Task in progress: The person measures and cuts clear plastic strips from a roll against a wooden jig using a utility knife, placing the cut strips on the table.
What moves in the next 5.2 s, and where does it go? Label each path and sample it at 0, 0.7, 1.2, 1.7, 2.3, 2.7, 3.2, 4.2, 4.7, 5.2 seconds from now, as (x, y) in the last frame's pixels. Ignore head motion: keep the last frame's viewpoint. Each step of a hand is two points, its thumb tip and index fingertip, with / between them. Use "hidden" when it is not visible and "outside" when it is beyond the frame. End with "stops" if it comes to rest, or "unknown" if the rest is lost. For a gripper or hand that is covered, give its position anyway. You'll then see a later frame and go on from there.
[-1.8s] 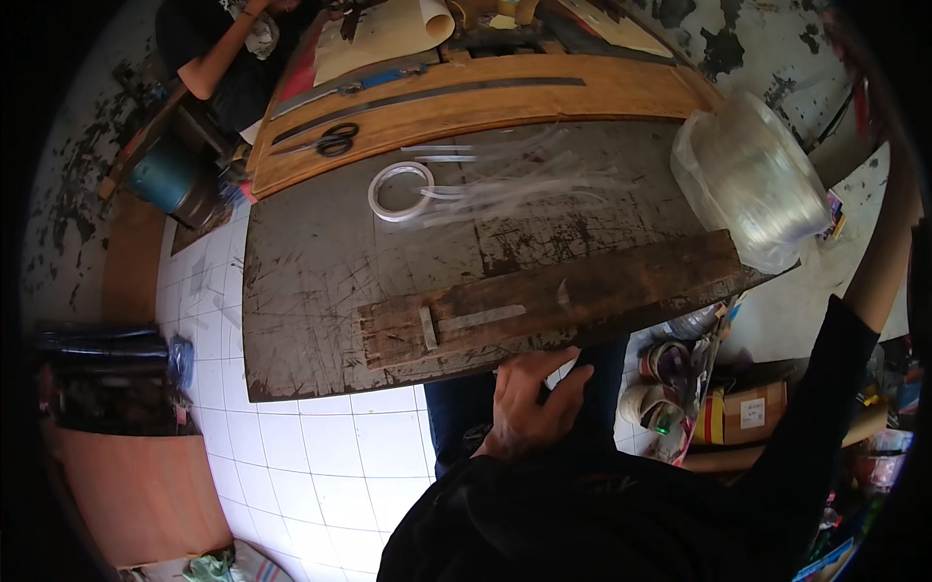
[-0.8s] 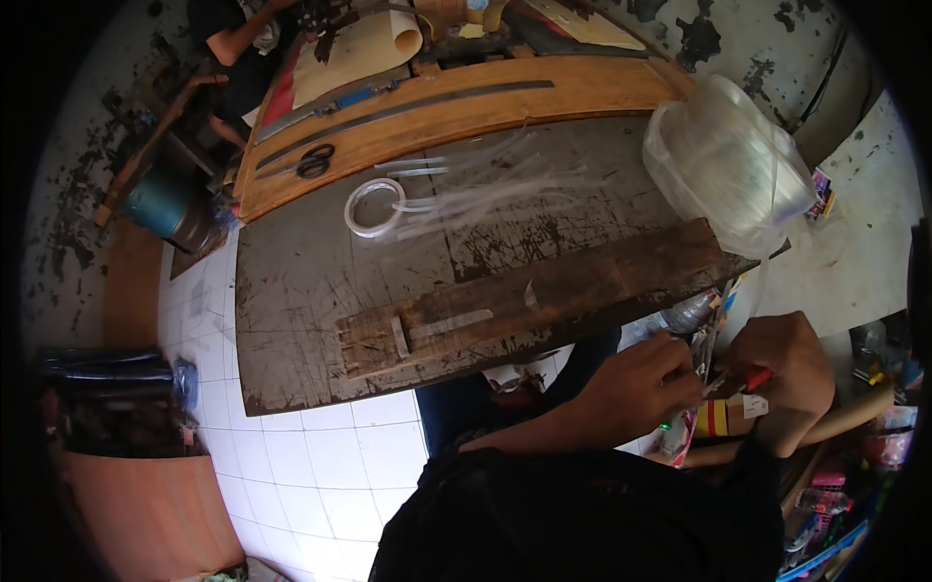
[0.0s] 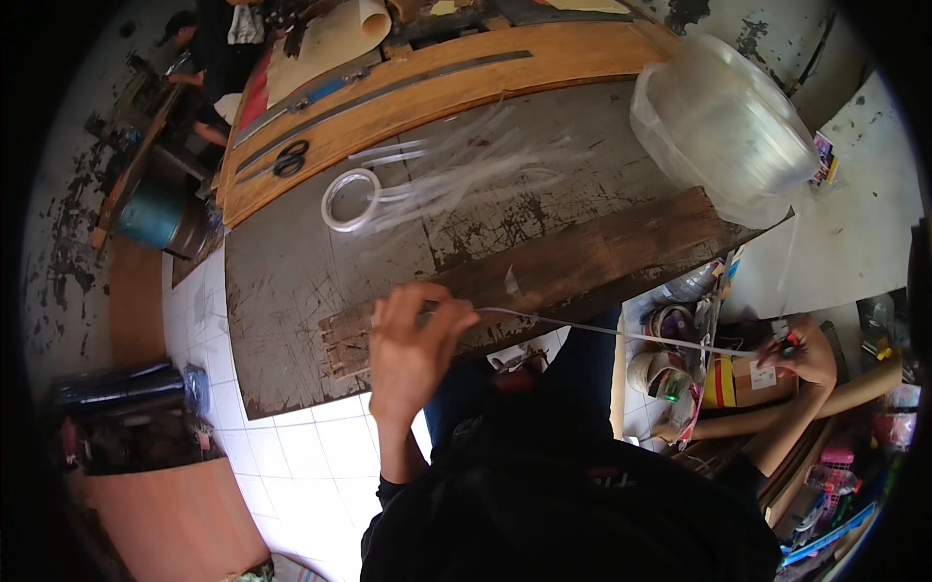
red utility knife: (789, 340) (484, 290) (474, 284) (484, 277) (474, 285) (475, 289) (471, 286) (467, 285) (630, 220) (665, 219)
clear plastic strip: (619, 333) (447, 319) (448, 316) (447, 313) (440, 321) (440, 320) (433, 322) (438, 321) (493, 304) (521, 297)
left hand: (471, 318)/(461, 315) (383, 343)/(370, 340) (391, 363)/(381, 361) (390, 363)/(386, 358) (394, 361)/(387, 356) (396, 359)/(386, 355) (397, 359)/(387, 355) (428, 355)/(404, 337) (405, 361)/(396, 348) (384, 358)/(388, 350)
right hand: (767, 361)/(769, 351) (455, 315)/(473, 305) (456, 304)/(488, 297) (455, 304)/(476, 295) (446, 314)/(466, 308) (447, 318)/(466, 307) (437, 321)/(461, 313) (443, 317)/(464, 296) (605, 257)/(624, 244) (645, 247)/(664, 226)

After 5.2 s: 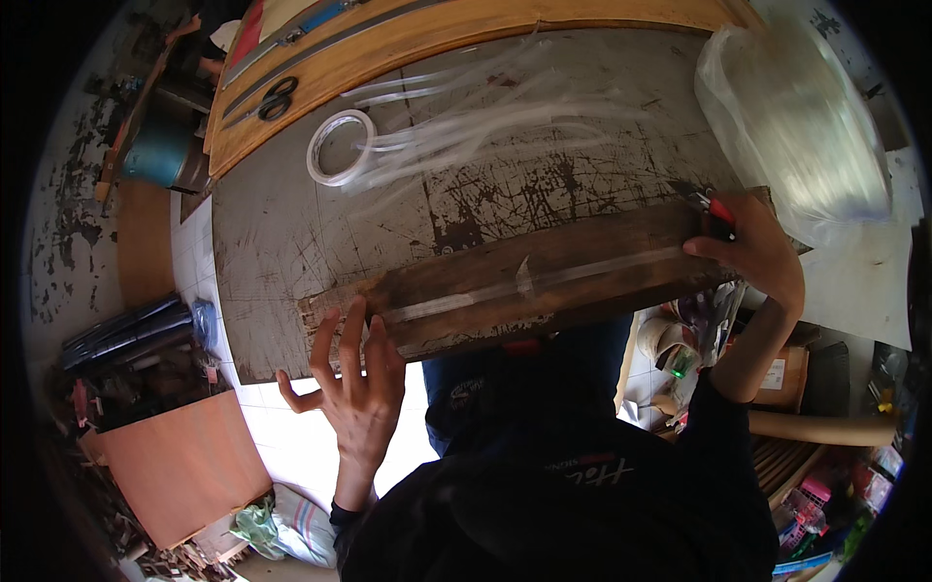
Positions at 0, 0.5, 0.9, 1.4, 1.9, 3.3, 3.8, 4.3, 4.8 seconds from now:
red utility knife: (719, 214) (716, 213) (715, 206) (784, 249) (666, 315) (654, 341) (684, 268) (676, 245) (686, 206)
clear plastic strip: (536, 284) (536, 281) (515, 286) (522, 283) (523, 288) (513, 303) (505, 289) (498, 279) (532, 248)
left hand: (374, 336)/(378, 329) (386, 339)/(376, 325) (608, 314)/(616, 264) (626, 297)/(644, 259) (609, 299)/(640, 260) (634, 275)/(632, 277) (630, 265)/(631, 246) (617, 278)/(620, 260) outside
right hand: (690, 242)/(715, 220) (688, 247)/(713, 232) (688, 247)/(709, 235) (759, 258)/(761, 251) (651, 331)/(673, 315) (631, 341)/(663, 338) (652, 269)/(659, 265) (647, 267)/(661, 247) (658, 229)/(665, 201)

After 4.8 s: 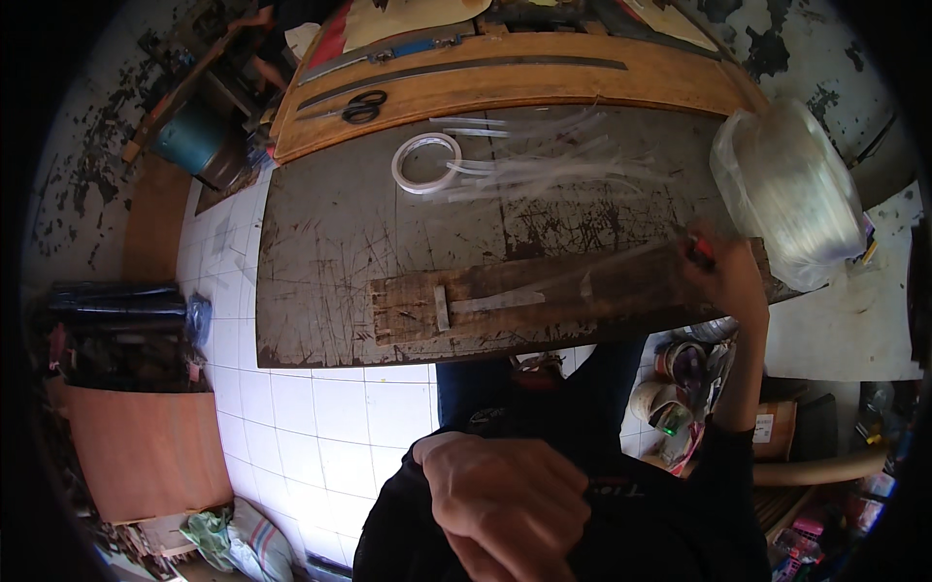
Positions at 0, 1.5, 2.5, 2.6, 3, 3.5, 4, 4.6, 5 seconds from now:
red utility knife: (700, 247) (670, 218) stops
clear plastic strip: hidden hidden (649, 310) (584, 393) (633, 344) (557, 290) (545, 295) (538, 296) (533, 298)
left hand: outside (533, 425)/(547, 414) (594, 421)/(607, 390) (549, 407)/(560, 415) (523, 370)/(510, 368) (532, 327)/(515, 296) (550, 360)/(546, 326) (550, 369)/(546, 340) (551, 375)/(548, 347)
right hand: (681, 262)/(687, 241) (806, 284)/(814, 286) (602, 386)/(544, 385) (688, 323)/(633, 329) (803, 290)/(804, 273) (584, 289)/(584, 285) (580, 287)/(574, 291) (579, 290)/(569, 298) (574, 291)/(566, 299)

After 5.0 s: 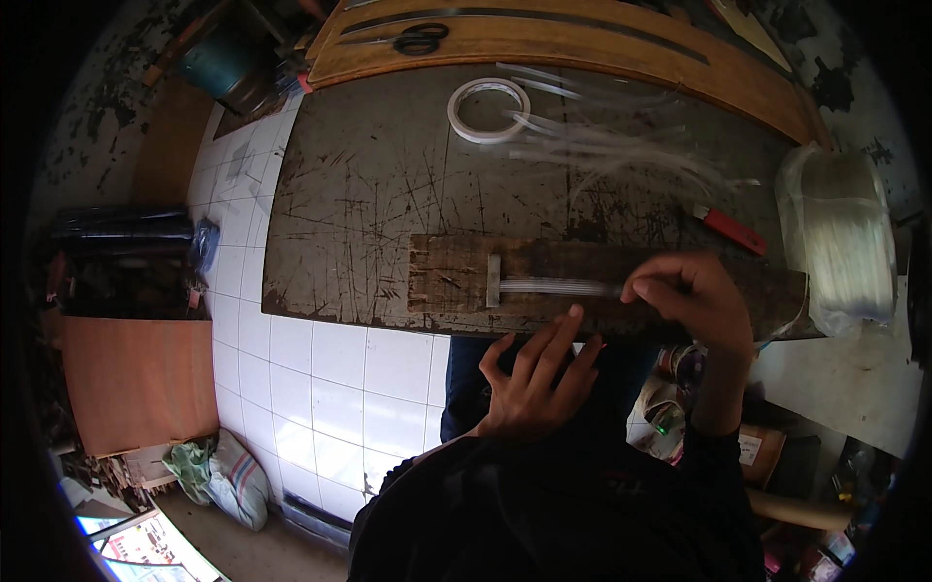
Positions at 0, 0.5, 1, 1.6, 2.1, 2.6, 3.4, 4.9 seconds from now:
clear plastic strip: (590, 288) (590, 288) (569, 286) (557, 284) (557, 283) (551, 285) (585, 290) (619, 280)
right hand: (636, 291)/(624, 296) (631, 286)/(621, 292) (585, 293)/(597, 285) (576, 281)/(565, 274) (575, 279)/(564, 272) (569, 280)/(561, 273) (604, 290)/(609, 277) (739, 292)/(751, 290)

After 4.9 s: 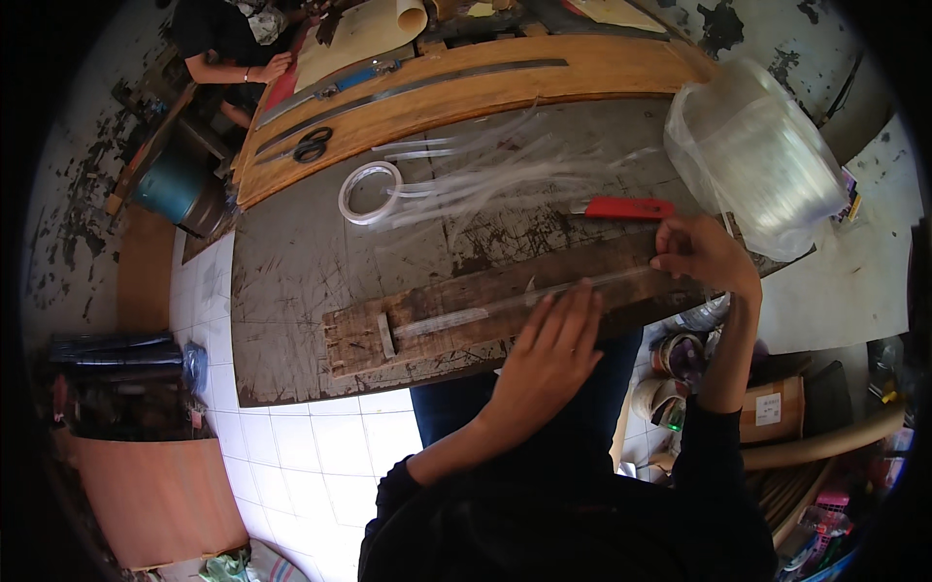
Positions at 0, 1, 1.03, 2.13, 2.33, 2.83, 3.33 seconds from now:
red utility knife: (626, 208) (687, 290) (673, 309) (651, 332) (650, 337) (650, 345) (645, 337)
clear plastic strip: (521, 301) (523, 311) (524, 310) (520, 320) (520, 318) (514, 323) (521, 312)
left hand: (591, 350)/(585, 294) (597, 320)/(628, 280) (596, 320)/(627, 281) (604, 320)/(629, 289) (619, 297)/(621, 283) (619, 302)/(616, 294) (624, 283)/(616, 277)
right hand: (655, 265)/(668, 257) (685, 305)/(692, 270) (672, 327)/(680, 289) (635, 347)/(659, 343) (633, 349)/(661, 345) (631, 350)/(658, 347) (628, 349)/(653, 351)

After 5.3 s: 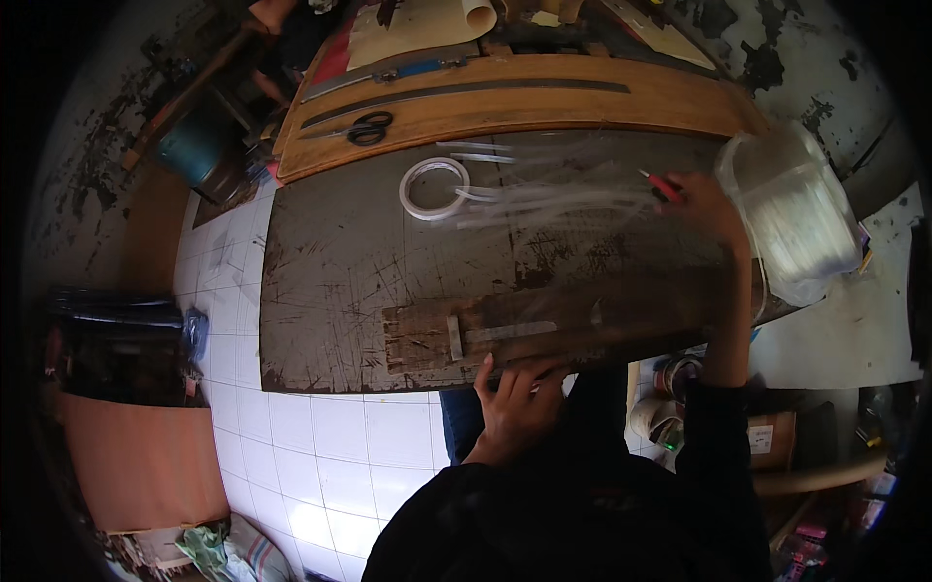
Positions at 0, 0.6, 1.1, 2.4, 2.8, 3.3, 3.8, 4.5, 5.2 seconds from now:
red utility knife: (664, 188) (573, 227) (530, 292) (623, 265) stops
clear plastic strip: (582, 204) (544, 243) (534, 223) hidden hidden hidden hidden hidden hidden
clear plastic strip: hidden hidden hidden (756, 353) (717, 239) hidden hidden (617, 373) (545, 363)
left hand: (552, 382)/(560, 373) (549, 387)/(554, 381) (561, 399)/(567, 397) (609, 434)/(620, 428) (580, 419)/(589, 414) (560, 406)/(567, 400) (623, 426)/(630, 410) (413, 410)/(433, 409) (510, 379)/(495, 380)
right hand: (659, 211)/(661, 189) (585, 253)/(575, 239) (537, 307)/(518, 287) (769, 296)/(767, 298) (733, 112)/(718, 119) unknown

